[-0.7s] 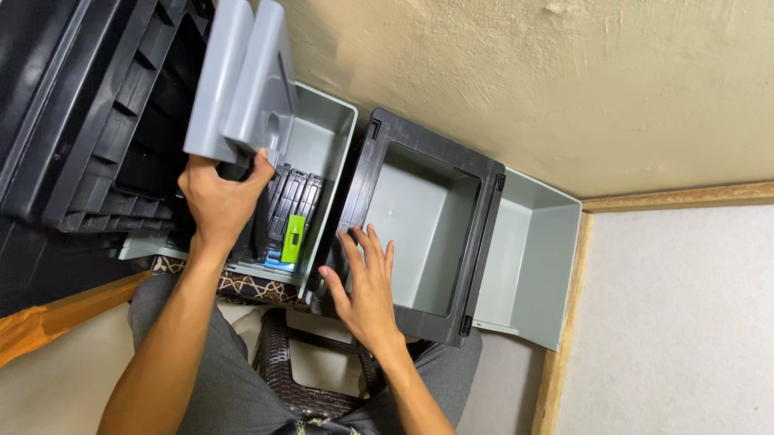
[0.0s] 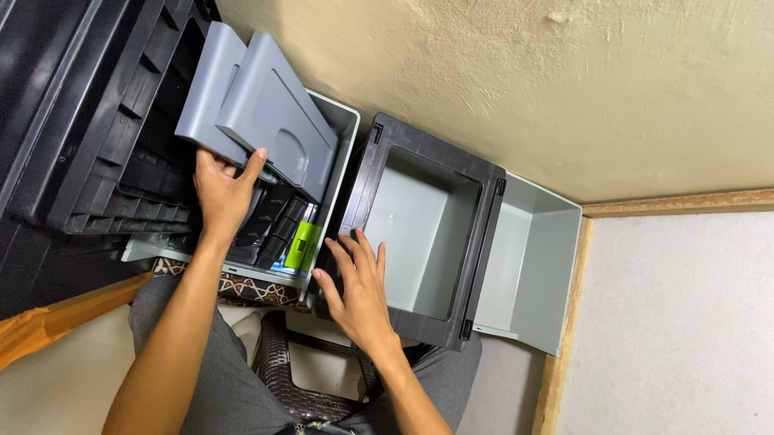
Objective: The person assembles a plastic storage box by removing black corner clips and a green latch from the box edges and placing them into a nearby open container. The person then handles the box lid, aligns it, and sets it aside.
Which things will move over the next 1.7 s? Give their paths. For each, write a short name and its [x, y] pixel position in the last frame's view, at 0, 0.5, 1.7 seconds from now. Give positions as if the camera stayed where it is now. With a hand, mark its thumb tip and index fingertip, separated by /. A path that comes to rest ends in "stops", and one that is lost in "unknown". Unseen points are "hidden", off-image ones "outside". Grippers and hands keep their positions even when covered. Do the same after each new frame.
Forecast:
black plastic corner clips: [271, 226] [275, 210] [246, 215]
left hand: [263, 154]/[234, 132] [289, 226]/[265, 202] [260, 225]/[237, 220]

